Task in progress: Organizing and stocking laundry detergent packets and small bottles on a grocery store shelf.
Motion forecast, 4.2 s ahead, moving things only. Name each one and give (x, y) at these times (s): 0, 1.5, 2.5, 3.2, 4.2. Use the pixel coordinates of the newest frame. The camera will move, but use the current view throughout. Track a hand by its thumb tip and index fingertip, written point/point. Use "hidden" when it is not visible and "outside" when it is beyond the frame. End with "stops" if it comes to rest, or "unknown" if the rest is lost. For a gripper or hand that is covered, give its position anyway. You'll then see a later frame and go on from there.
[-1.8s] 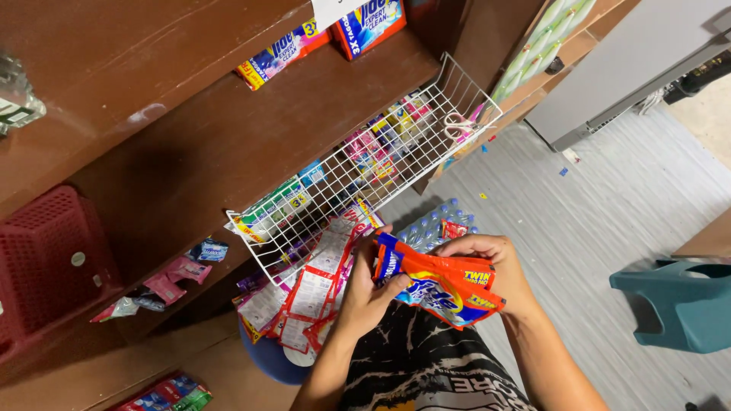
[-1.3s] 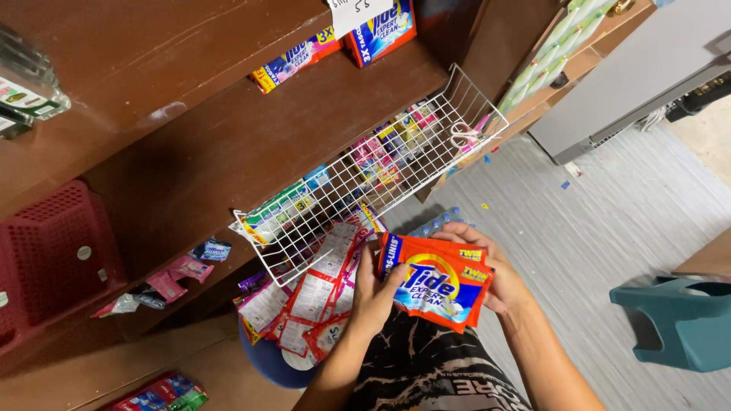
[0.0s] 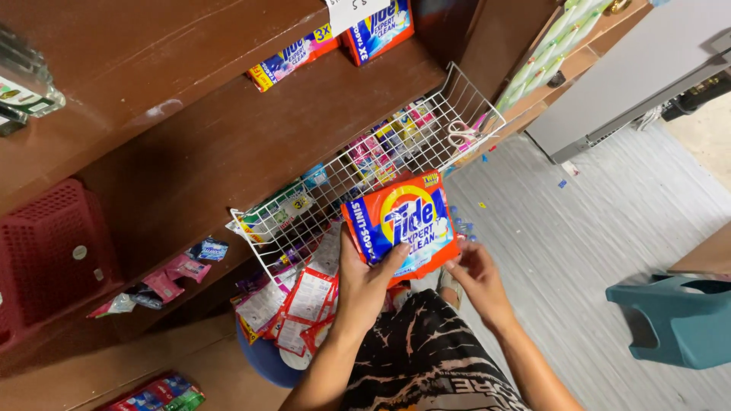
stack of orange Tide detergent packets: (402, 227) (449, 277) (409, 251) (423, 267) (413, 231)
left hand: (405, 246)/(380, 216) (429, 299)/(380, 253) (391, 269)/(371, 246) (417, 285)/(389, 238) (421, 256)/(400, 239)
right hand: (446, 271)/(454, 242) (451, 303)/(460, 262) (447, 270)/(438, 229) (440, 265)/(443, 230) (471, 226)/(464, 205)

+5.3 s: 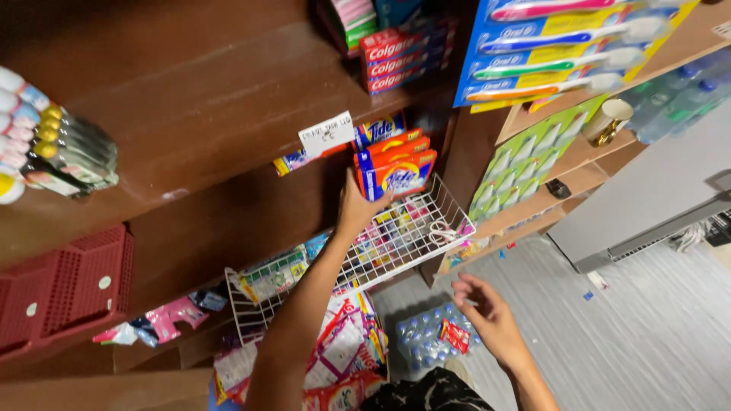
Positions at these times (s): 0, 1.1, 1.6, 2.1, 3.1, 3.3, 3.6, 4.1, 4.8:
stack of orange Tide detergent packets: (395, 171) (390, 151) (383, 164) stops
red Speed detergent packet: (455, 335) (455, 335) (455, 335) (455, 335) (445, 338) (459, 338) (456, 316) (438, 262) (407, 170)
left hand: (392, 194)/(354, 165) (387, 173)/(351, 154) (436, 330)/(434, 320) (445, 339)/(439, 323) (444, 342)/(432, 312) (465, 342)/(456, 316) (464, 319)/(454, 304) (432, 276)/(429, 262) (403, 178)/(384, 163)
right hand: (460, 303)/(462, 275) (468, 328)/(465, 313) (462, 349)/(464, 341) (429, 346)/(433, 338) (452, 341)/(452, 328) (470, 330)/(467, 319) (473, 307)/(468, 300) (473, 271)/(471, 255) (464, 301)/(458, 293)

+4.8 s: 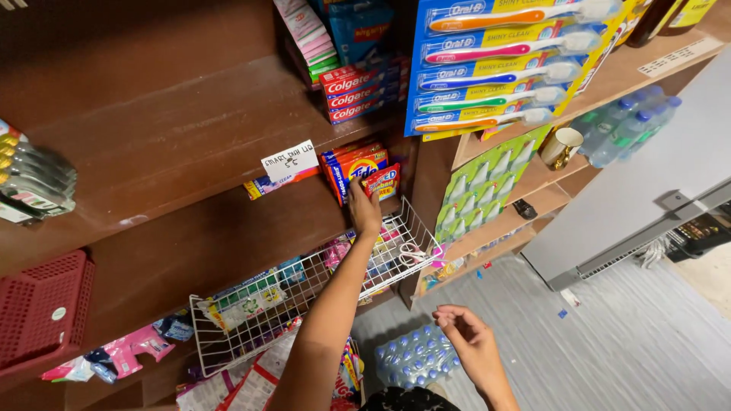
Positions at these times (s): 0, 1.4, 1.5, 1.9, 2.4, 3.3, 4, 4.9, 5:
red Speed detergent packet: (382, 184) (366, 198) stops
red strip of Surf detergent sachets: outside outside outside outside outside outside outside outside (330, 407)
left hand: (377, 192)/(357, 177) (271, 409)/(266, 405) outside outside outside outside outside outside/(284, 394) (286, 410)/(286, 396)
right hand: (442, 321)/(437, 312) (359, 379)/(353, 371) (344, 390)/(338, 380) outside outside outside outside outside/(318, 396) outside/(310, 390)

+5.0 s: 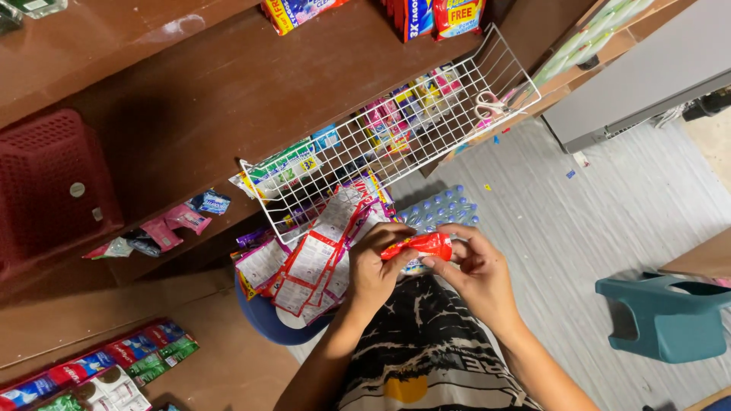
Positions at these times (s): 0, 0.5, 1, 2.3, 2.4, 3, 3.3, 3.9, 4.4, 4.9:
red strip of Surf detergent sachets: (417, 252) (421, 254) (402, 248) (396, 246) (391, 240) (370, 224) (366, 212) (413, 243) (422, 222) (427, 224)
left hand: (419, 249)/(412, 237) (418, 245)/(421, 232) (384, 223)/(404, 216) (365, 214)/(370, 203) (367, 212)/(369, 201) (360, 213)/(344, 187) (342, 194)/(338, 172) (392, 235)/(417, 228) (382, 229)/(382, 175) (425, 215)/(422, 198)
right hand: (430, 261)/(438, 231) (434, 249)/(441, 227) (418, 248)/(410, 242) (416, 278)/(406, 260) (414, 277)/(403, 262) (410, 269)/(394, 256) (410, 261)/(395, 250) (467, 219)/(421, 227) (429, 249)/(433, 207) (431, 244)/(440, 203)

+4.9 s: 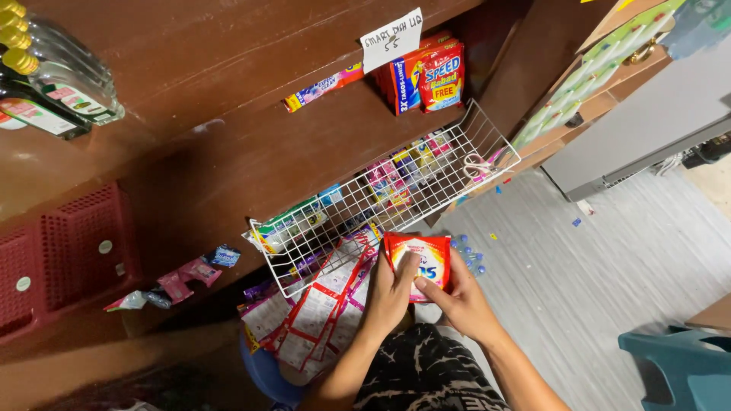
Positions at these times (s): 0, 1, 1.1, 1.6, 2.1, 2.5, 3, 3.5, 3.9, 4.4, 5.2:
red strip of Surf detergent sachets: (417, 265) (408, 304) (416, 309) (427, 277) (393, 275) (386, 285) (395, 289) (389, 304) (421, 307) (417, 308) (401, 301)
left hand: (412, 256)/(410, 240) (410, 285)/(383, 271) (412, 293)/(405, 294) (407, 328)/(401, 287) (398, 267)/(390, 251) (330, 244)/(345, 235) (323, 259)/(348, 239) (317, 253)/(353, 242) (385, 279)/(403, 270) (407, 294)/(397, 263) (398, 296)/(384, 263)
right hand: (420, 283)/(428, 244) (440, 295)/(410, 285) (445, 289)/(416, 287) (432, 305)/(432, 275) (418, 315)/(420, 272) (430, 349)/(418, 317) (445, 327)/(446, 288) (454, 364)/(439, 333) (462, 289)/(445, 265) (428, 288)/(417, 273) (432, 284)/(414, 285)

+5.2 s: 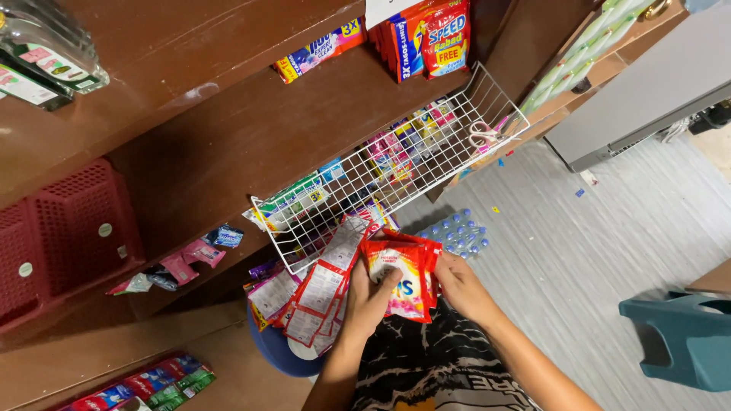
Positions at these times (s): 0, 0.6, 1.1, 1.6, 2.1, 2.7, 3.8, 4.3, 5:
red strip of Surf detergent sachets: (401, 275) (409, 275) (401, 256) (433, 246) (440, 260) (427, 259) (416, 252) (407, 268) (412, 251)
left hand: (398, 269)/(384, 238) (397, 261)/(389, 242) (366, 246)/(393, 228) (355, 277)/(373, 232) (391, 247)/(390, 222) (380, 253)/(384, 251) (410, 272)/(388, 250) (394, 254)/(404, 239) (359, 242)/(404, 222)
right hand: (433, 257)/(414, 259) (428, 248)/(412, 247) (416, 288)/(435, 234) (464, 257)/(436, 241) (482, 253)/(449, 241) (464, 245)/(441, 237) (419, 253)/(449, 213) (402, 264)/(415, 213) (406, 284)/(426, 232)

